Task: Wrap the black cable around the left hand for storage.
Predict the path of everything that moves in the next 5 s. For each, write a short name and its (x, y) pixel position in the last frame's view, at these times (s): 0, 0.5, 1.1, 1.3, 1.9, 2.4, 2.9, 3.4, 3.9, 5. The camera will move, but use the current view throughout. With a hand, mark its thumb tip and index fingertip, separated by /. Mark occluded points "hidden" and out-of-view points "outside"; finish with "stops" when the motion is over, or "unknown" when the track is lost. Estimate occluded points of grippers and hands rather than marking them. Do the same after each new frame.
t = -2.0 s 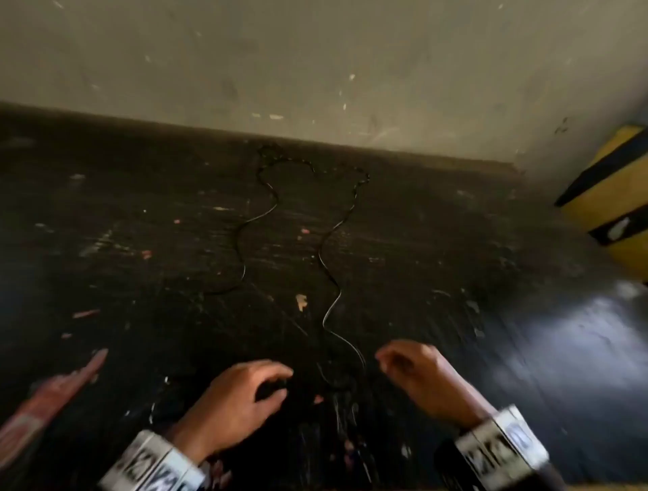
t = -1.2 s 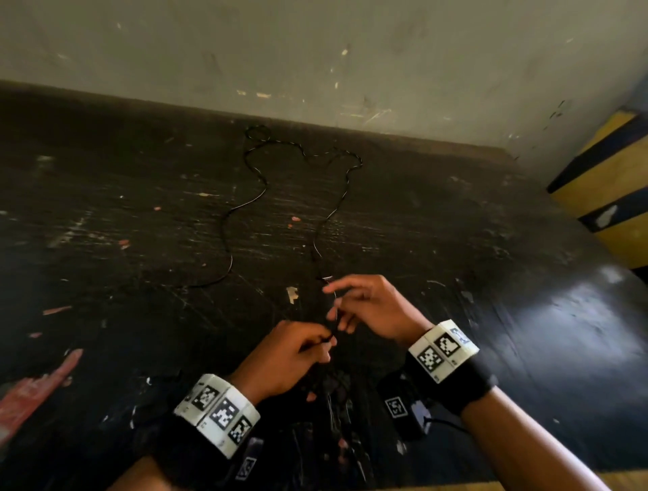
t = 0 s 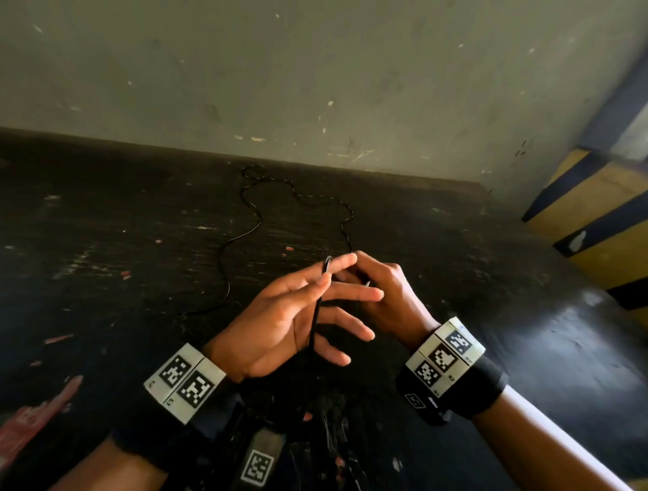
black cable: (299, 223) (306, 226) (305, 238) (296, 239) (274, 265) (278, 269) (268, 275) (240, 245) (275, 260) (284, 222)
left hand: (329, 274)/(360, 254) (348, 270)/(380, 258) (283, 217)/(293, 188) (259, 226)/(268, 199) (248, 249)/(251, 215) (284, 288)/(304, 256) (257, 275)/(302, 250) (197, 167)/(214, 140) (296, 264)/(307, 235) (288, 167)/(291, 141)
right hand: (341, 274)/(335, 269) (354, 277)/(351, 268) (325, 333)/(310, 318) (321, 333)/(306, 321) (310, 332)/(308, 333) (313, 232)/(318, 227) (288, 227)/(307, 231) (266, 325)/(252, 300) (317, 277)/(316, 275) (307, 303)/(305, 307)

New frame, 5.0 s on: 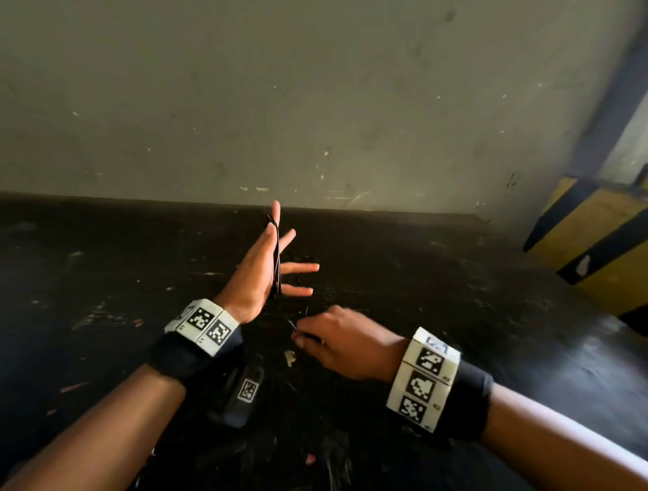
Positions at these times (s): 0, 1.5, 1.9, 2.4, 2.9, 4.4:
black cable: (277, 265) (267, 268) (290, 310) (262, 268) (249, 247) (250, 245)
left hand: (276, 219)/(279, 196) (265, 208)/(273, 188) (300, 288)/(319, 268) (260, 222)/(292, 202) (244, 197)/(253, 177) (241, 200)/(261, 183)
right hand: (298, 338)/(297, 342) (288, 332)/(284, 333) (323, 257)/(337, 250) (299, 239)/(306, 264) (258, 324)/(250, 321) (263, 331)/(255, 324)

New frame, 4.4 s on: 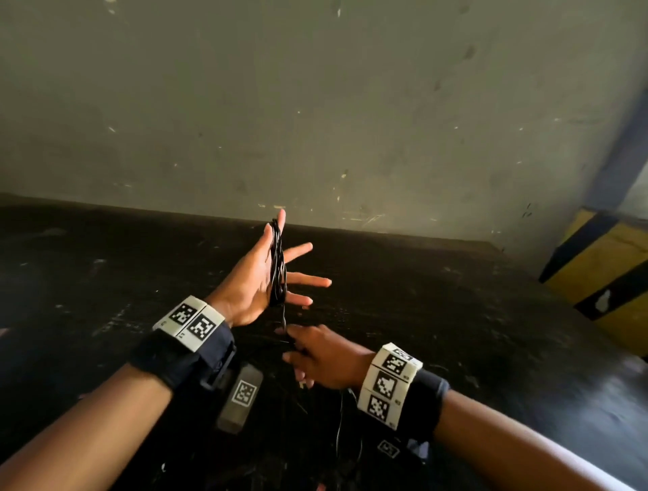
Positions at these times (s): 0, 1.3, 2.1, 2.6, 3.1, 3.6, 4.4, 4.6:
black cable: (277, 265) (280, 291) (283, 290) (283, 321) (275, 245) (259, 260) (273, 312) (267, 268)
left hand: (273, 223)/(292, 207) (282, 246)/(318, 228) (298, 254)/(306, 236) (301, 286)/(320, 264) (275, 195)/(304, 180) (269, 216)/(280, 196) (286, 273)/(312, 249) (266, 223)/(298, 204)
right hand: (284, 351)/(276, 343) (310, 273)/(318, 302) (308, 308)/(308, 313) (326, 241)/(333, 248) (289, 280)/(278, 293) (264, 321)/(254, 319) (309, 234)/(324, 242) (302, 252)/(302, 268)

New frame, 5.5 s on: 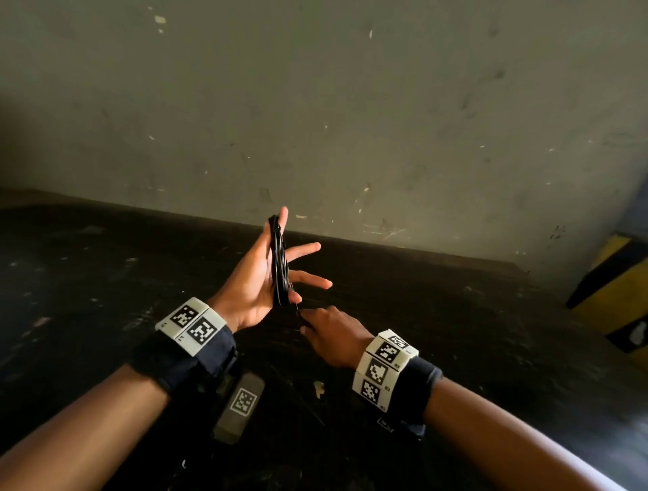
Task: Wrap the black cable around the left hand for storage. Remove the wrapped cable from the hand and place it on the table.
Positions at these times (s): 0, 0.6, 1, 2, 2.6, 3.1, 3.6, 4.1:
black cable: (279, 263) (289, 311) (296, 332) (233, 390) (167, 490) outside (161, 470) (243, 422)
black cable tie strip: hidden hidden hidden hidden hidden hidden (196, 417) (254, 379)
left hand: (272, 220)/(291, 204) (303, 274)/(308, 280) unknown
right hand: (301, 328)/(298, 327) (293, 327)/(292, 323) (288, 338)/(297, 294) (241, 350)/(244, 365) (167, 438)/(180, 452) (202, 458)/(198, 448) (204, 423)/(204, 426) (260, 387)/(255, 378)

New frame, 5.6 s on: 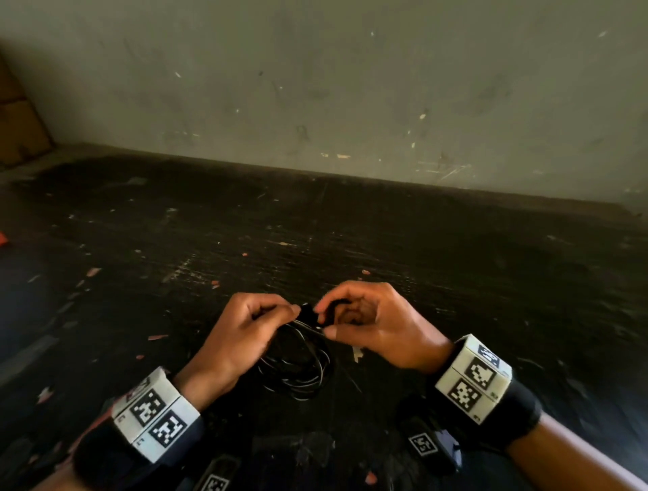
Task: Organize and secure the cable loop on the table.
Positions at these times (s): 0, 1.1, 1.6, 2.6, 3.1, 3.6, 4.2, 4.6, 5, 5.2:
black cable: (296, 359) (301, 328) (309, 324) (309, 327) (305, 335) (303, 300) (282, 361) (155, 433) (74, 473) (94, 470)
black cable tie strip: (311, 314) (308, 270) (314, 262) (317, 272) (322, 284) (351, 276) (323, 379) (200, 471) outside outside
left hand: (299, 305)/(302, 326) (299, 269)/(300, 279) (304, 268)/(314, 289) (302, 281)/(314, 288) (310, 284)/(314, 302) (279, 282)/(286, 286) (275, 299)/(284, 332) (132, 367)/(155, 384) (60, 408)/(67, 419) (91, 394)/(105, 406)
right hand: (329, 332)/(315, 305) (314, 303)/(312, 304) (322, 304)/(314, 296) (310, 282)/(313, 259) (319, 285)/(316, 296) (345, 278)/(338, 285) (293, 333)/(293, 329) (183, 402)/(194, 419) (204, 456)/(198, 449) (202, 452)/(199, 443)

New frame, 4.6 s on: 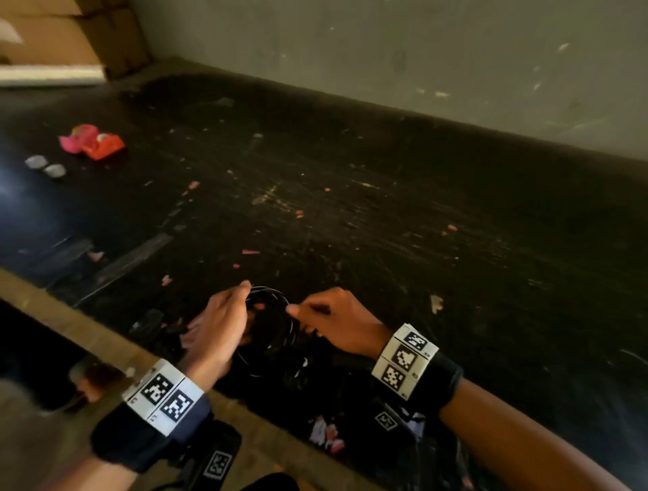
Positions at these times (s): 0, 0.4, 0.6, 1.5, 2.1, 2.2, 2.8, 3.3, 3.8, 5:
black cable: (265, 329) (203, 343) (215, 345) (323, 334) (385, 320) (395, 321) (415, 289) (427, 282) (429, 274) (443, 281)
black cable tie strip: (301, 368) (227, 381) (229, 390) (310, 375) (397, 378) (403, 374) (423, 339) (441, 335) (412, 323) (424, 325)
black cable tie strip: hidden hidden (287, 360) (361, 287) (429, 283) (435, 276) (515, 238) (451, 244) (445, 235) (453, 228)
left hand: (248, 272)/(262, 290) (191, 292)/(197, 301) (212, 287)/(223, 299) (361, 287)/(362, 306) (412, 261)/(418, 270) (419, 256)/(427, 268) (426, 216)/(426, 235) (445, 219)/(443, 244) (424, 220)/(430, 243) (448, 235)/(452, 255)
right hand: (291, 310)/(298, 326) (294, 357)/(287, 351) (293, 354)/(289, 347) (362, 292)/(363, 289) (459, 301)/(462, 302) (471, 289)/(472, 288) (511, 245)/(522, 234) (441, 271)/(438, 265) (441, 268)/(437, 263) (457, 247)/(452, 236)

